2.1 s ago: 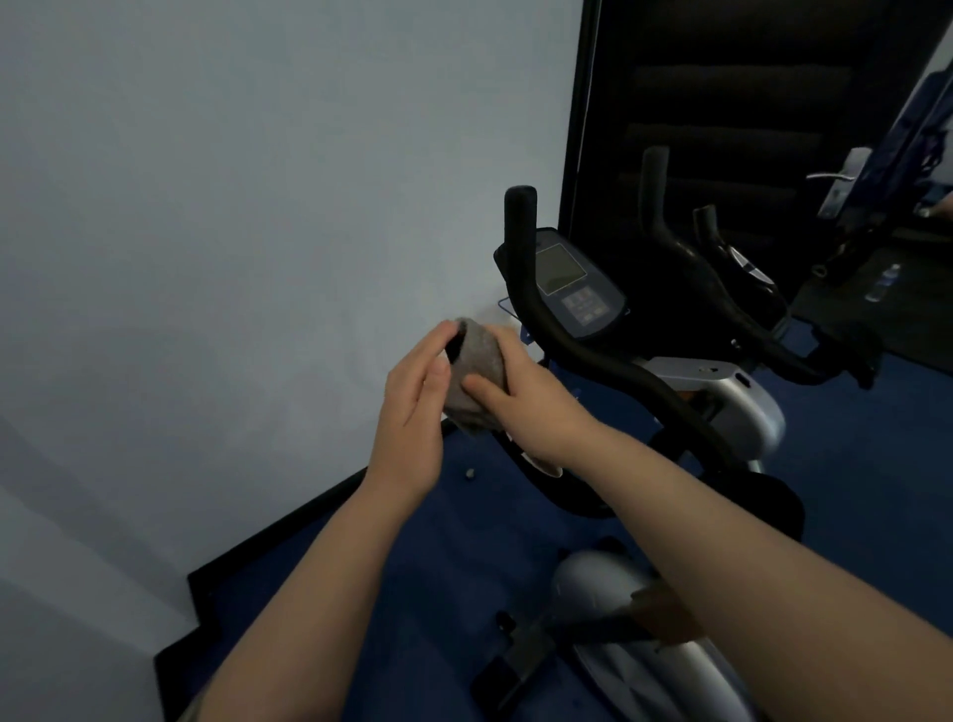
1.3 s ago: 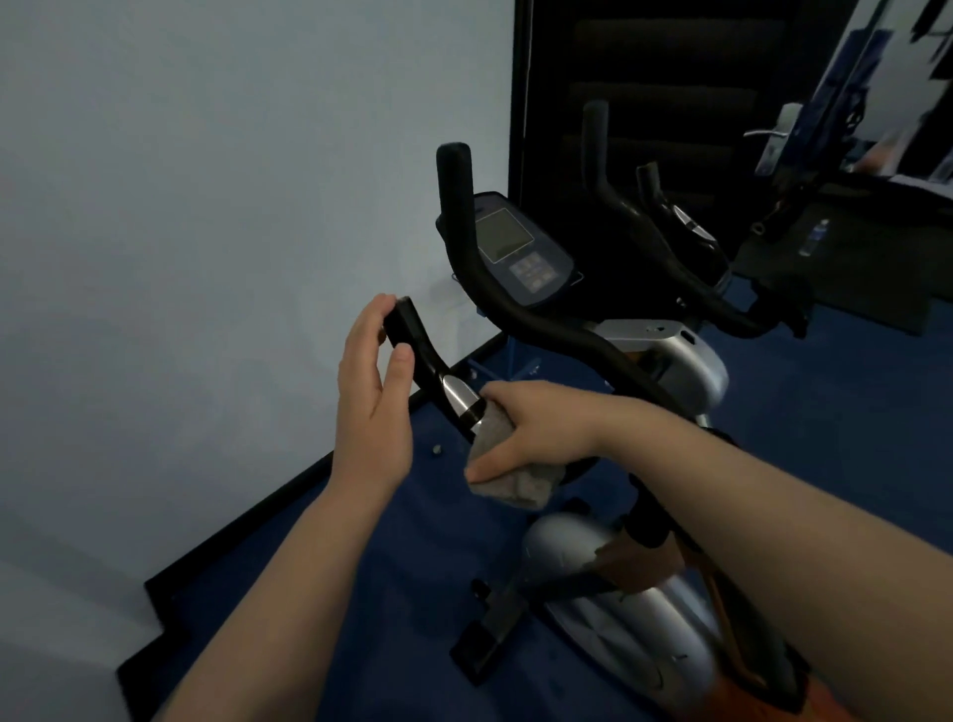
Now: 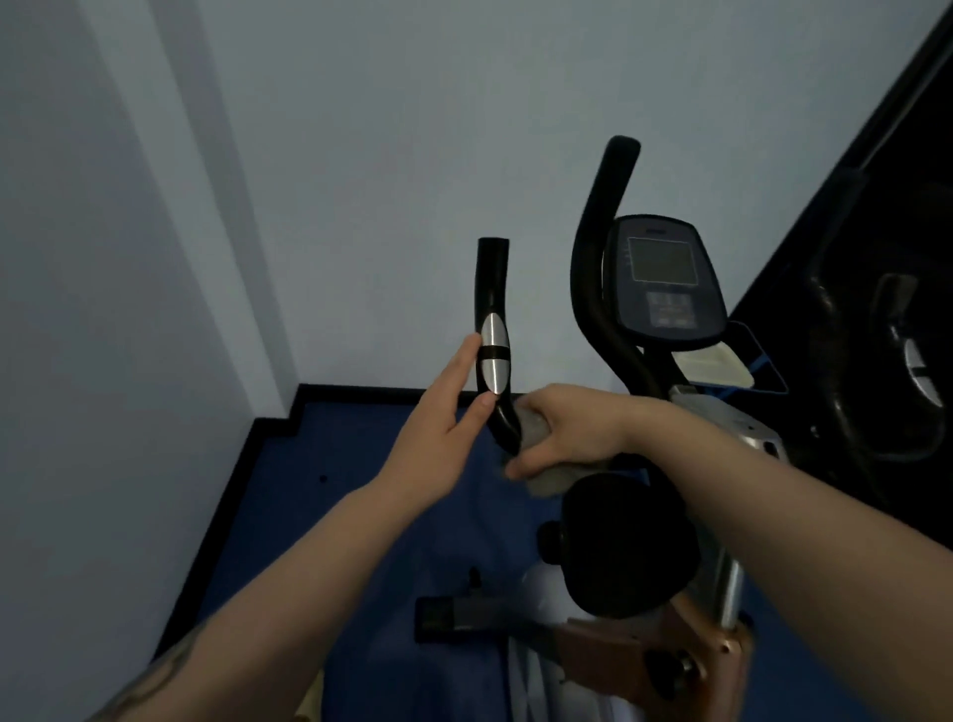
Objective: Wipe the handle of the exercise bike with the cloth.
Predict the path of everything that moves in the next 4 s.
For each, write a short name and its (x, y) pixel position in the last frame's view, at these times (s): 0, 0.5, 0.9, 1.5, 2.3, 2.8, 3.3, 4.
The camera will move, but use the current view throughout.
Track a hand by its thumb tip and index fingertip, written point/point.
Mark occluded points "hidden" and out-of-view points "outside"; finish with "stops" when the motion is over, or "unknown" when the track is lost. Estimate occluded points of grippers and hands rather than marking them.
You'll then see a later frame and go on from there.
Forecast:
grey cloth: (539, 450) (544, 443) (503, 409) (489, 313) (484, 272) (478, 276) (489, 272) (493, 377)
left hand: (491, 393)/(474, 335) (491, 392)/(480, 340) (455, 317)/(462, 328) (468, 261)/(490, 232) (465, 256)/(486, 227) (457, 264)/(482, 247) (458, 279)/(469, 238) (482, 359)/(477, 306)
right hand: (503, 477)/(509, 446) (499, 461)/(508, 438) (482, 334)/(488, 380) (474, 285)/(484, 288) (471, 251)/(494, 222) (460, 260)/(464, 226) (475, 254)/(503, 217) (471, 352)/(466, 357)

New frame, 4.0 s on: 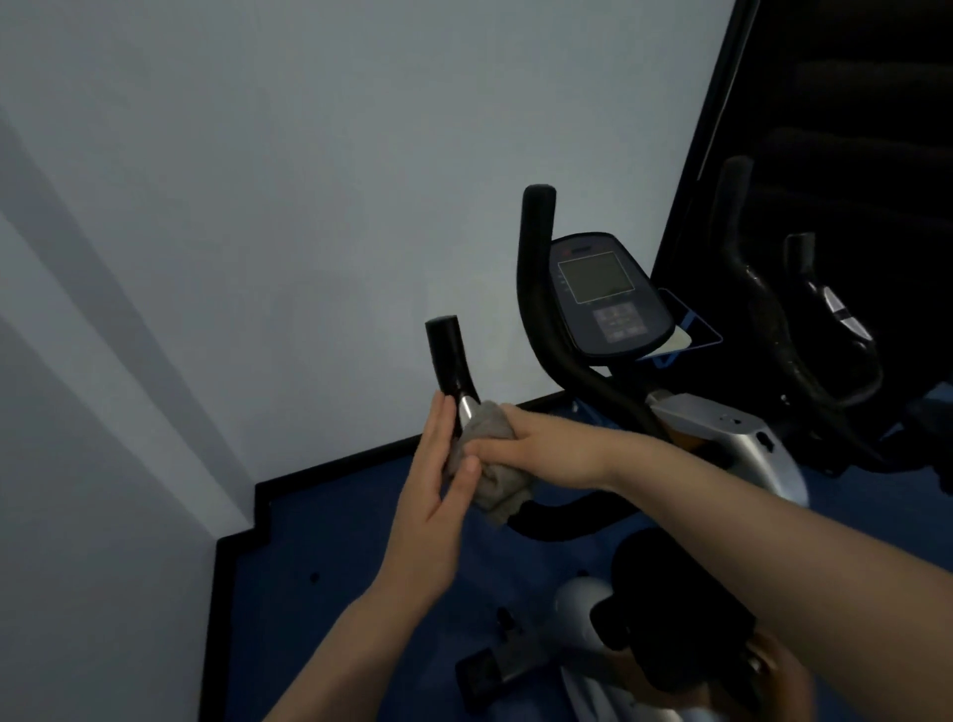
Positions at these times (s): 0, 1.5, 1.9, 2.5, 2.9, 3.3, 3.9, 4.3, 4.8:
grey cloth: (493, 464) (628, 378) (624, 410) (668, 444) (634, 410) (617, 401) (610, 391) (614, 370) (602, 383)
left hand: (478, 453)/(453, 396) (583, 414)/(592, 367) (584, 425)/(599, 380) (598, 411)/(606, 374) (579, 407)/(579, 349) (576, 411)/(574, 350) stops
right hand: (462, 445)/(459, 453) (624, 360)/(620, 350) (624, 394)/(613, 384) (666, 423)/(658, 434) (624, 393)/(613, 393) (612, 374)/(603, 387) (595, 363)/(588, 370) (587, 378)/(585, 361) (585, 356)/(586, 378)

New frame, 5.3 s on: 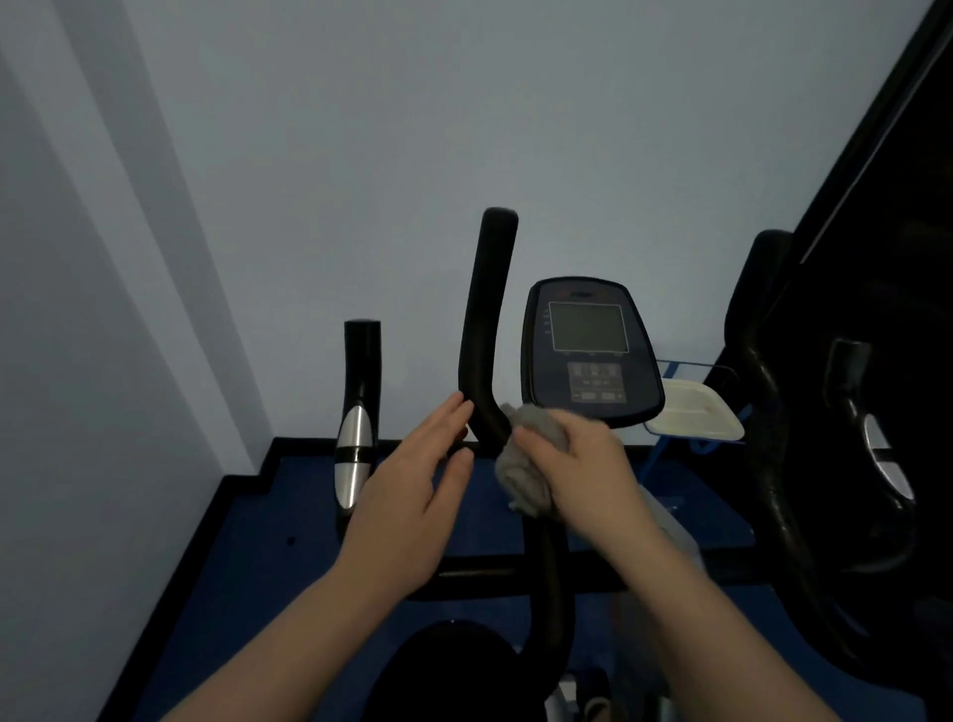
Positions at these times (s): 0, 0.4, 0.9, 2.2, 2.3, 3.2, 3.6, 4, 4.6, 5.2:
grey cloth: (524, 460) (535, 469) (506, 446) (483, 376) (480, 398) (510, 308) (516, 250) (485, 227) (503, 224) (498, 295)
left hand: (468, 454)/(474, 395) (464, 453)/(475, 394) (468, 445)/(481, 399) (423, 296)/(405, 358) (414, 291)/(396, 362) (406, 287)/(390, 359) (405, 286)/(392, 359) (409, 293)/(389, 362) (399, 285)/(386, 361) (401, 287)/(387, 360)
right hand: (516, 424)/(510, 451) (532, 432)/(525, 462) (503, 406)/(495, 434) (487, 337)/(497, 354) (472, 372)/(487, 387) (524, 277)/(518, 292) (523, 222)/(521, 228) (481, 194)/(475, 210) (506, 195)/(498, 200) (505, 263)/(492, 277)

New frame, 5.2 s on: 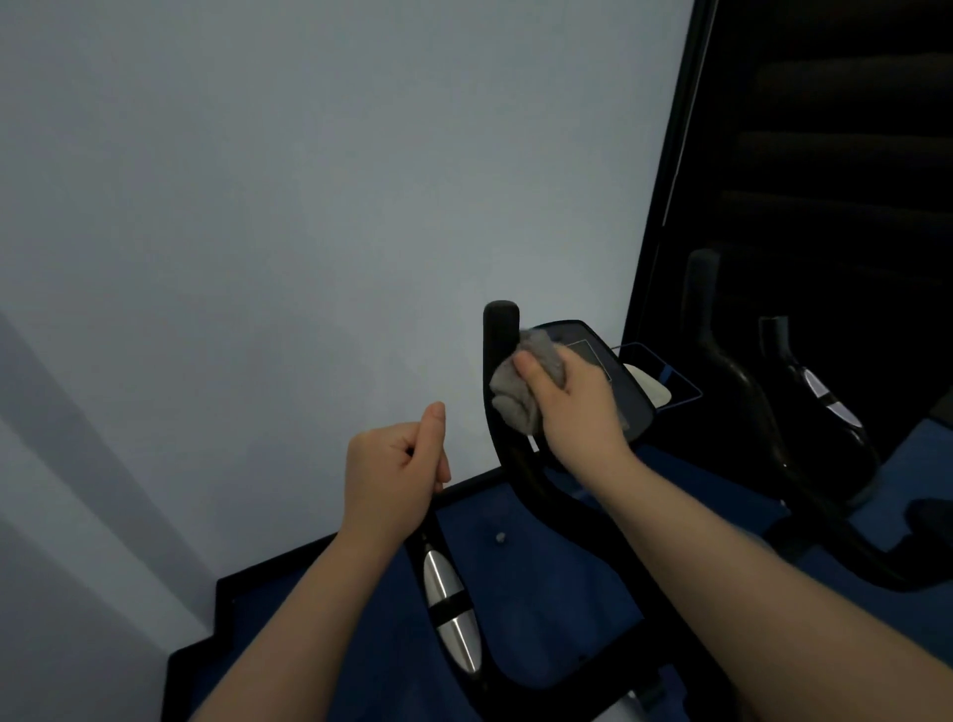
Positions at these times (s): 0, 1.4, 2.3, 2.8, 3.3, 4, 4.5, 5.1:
grey cloth: (523, 383) (559, 509) (677, 613) (705, 643) (707, 636) (694, 592) (645, 682) (566, 684)
left hand: (434, 409)/(444, 488) (434, 406)/(449, 480) (558, 506)/(573, 510) (554, 508)/(572, 507) (586, 518)/(610, 506) (618, 633)/(634, 594) (545, 670)/(575, 637) (451, 683)/(465, 610)
right hand: (518, 349)/(512, 367) (542, 513)/(538, 481) (658, 584)/(672, 611) (675, 614)/(674, 609) (676, 610)/(688, 605) (688, 591)/(673, 576) (631, 714)/(602, 637) (540, 708)/(554, 673)

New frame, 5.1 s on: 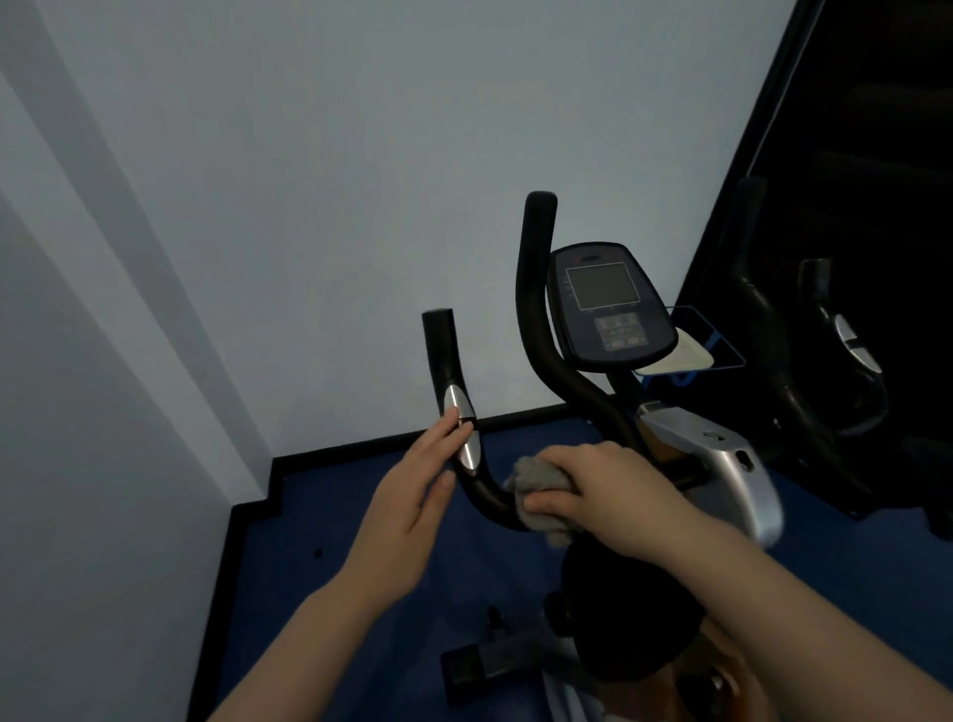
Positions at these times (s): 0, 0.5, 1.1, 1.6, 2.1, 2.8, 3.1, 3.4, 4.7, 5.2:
grey cloth: (541, 493) (507, 494) (552, 488) (532, 501) (531, 499) (470, 427) (448, 374) (446, 335) (537, 493) (537, 494)
left hand: (452, 471)/(471, 424) (469, 426)/(469, 410) (476, 423)/(476, 437) (468, 427)/(476, 457) (469, 428)/(441, 416) (433, 334)/(443, 309) (424, 323)/(439, 308) (413, 320)/(439, 304) (464, 445)/(447, 397) (483, 462)/(445, 412)
right hand: (516, 500)/(533, 488) (481, 483)/(507, 494) (532, 502)/(537, 485) (514, 511)/(516, 494) (512, 525)/(523, 498) (441, 415)/(475, 427) (423, 356)/(455, 373) (437, 311)/(450, 320) (526, 520)/(545, 490) (519, 521)/(530, 499)

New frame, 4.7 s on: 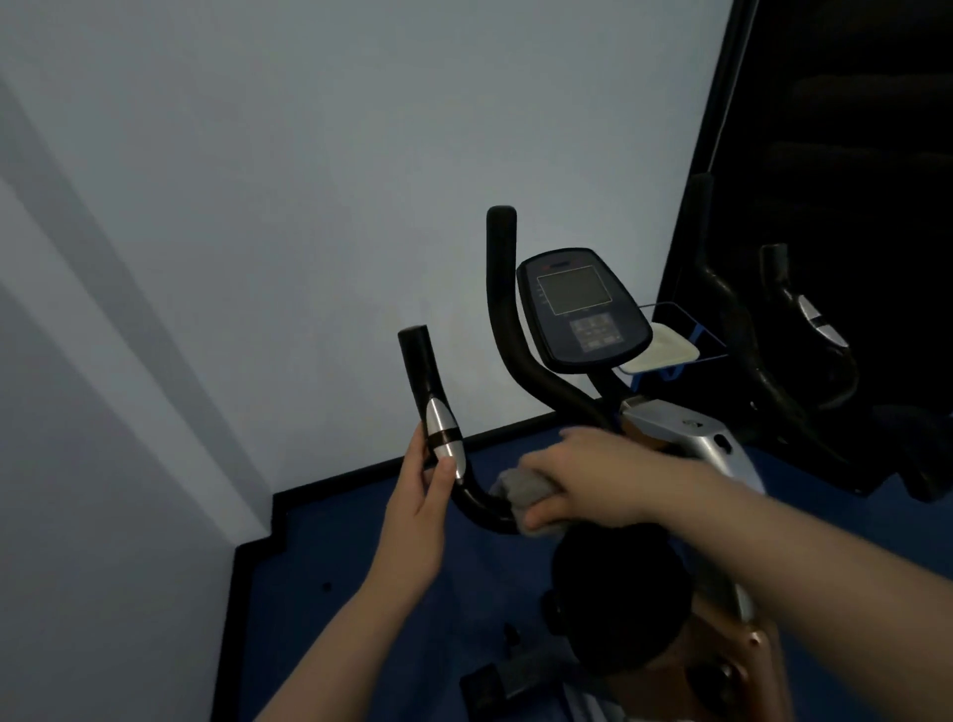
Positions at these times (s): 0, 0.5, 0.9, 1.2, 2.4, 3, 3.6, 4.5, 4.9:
grey cloth: (526, 497) (525, 498) (535, 495) (536, 497) (429, 403) (415, 354) (443, 410) (578, 479) (654, 454)
left hand: (449, 457)/(428, 413) (469, 473)/(428, 428) (469, 473)/(425, 429) (473, 473)/(429, 429) (384, 345)/(411, 325) (375, 350)/(402, 321) (412, 382)/(403, 339) (495, 451)/(481, 410) (548, 447)/(559, 471)
right hand: (516, 525)/(534, 493) (510, 527)/(520, 504) (531, 525)/(537, 489) (526, 525)/(537, 501) (408, 382)/(425, 386) (400, 339)/(399, 320) (409, 394)/(423, 404) (575, 502)/(561, 473) (637, 453)/(633, 452)

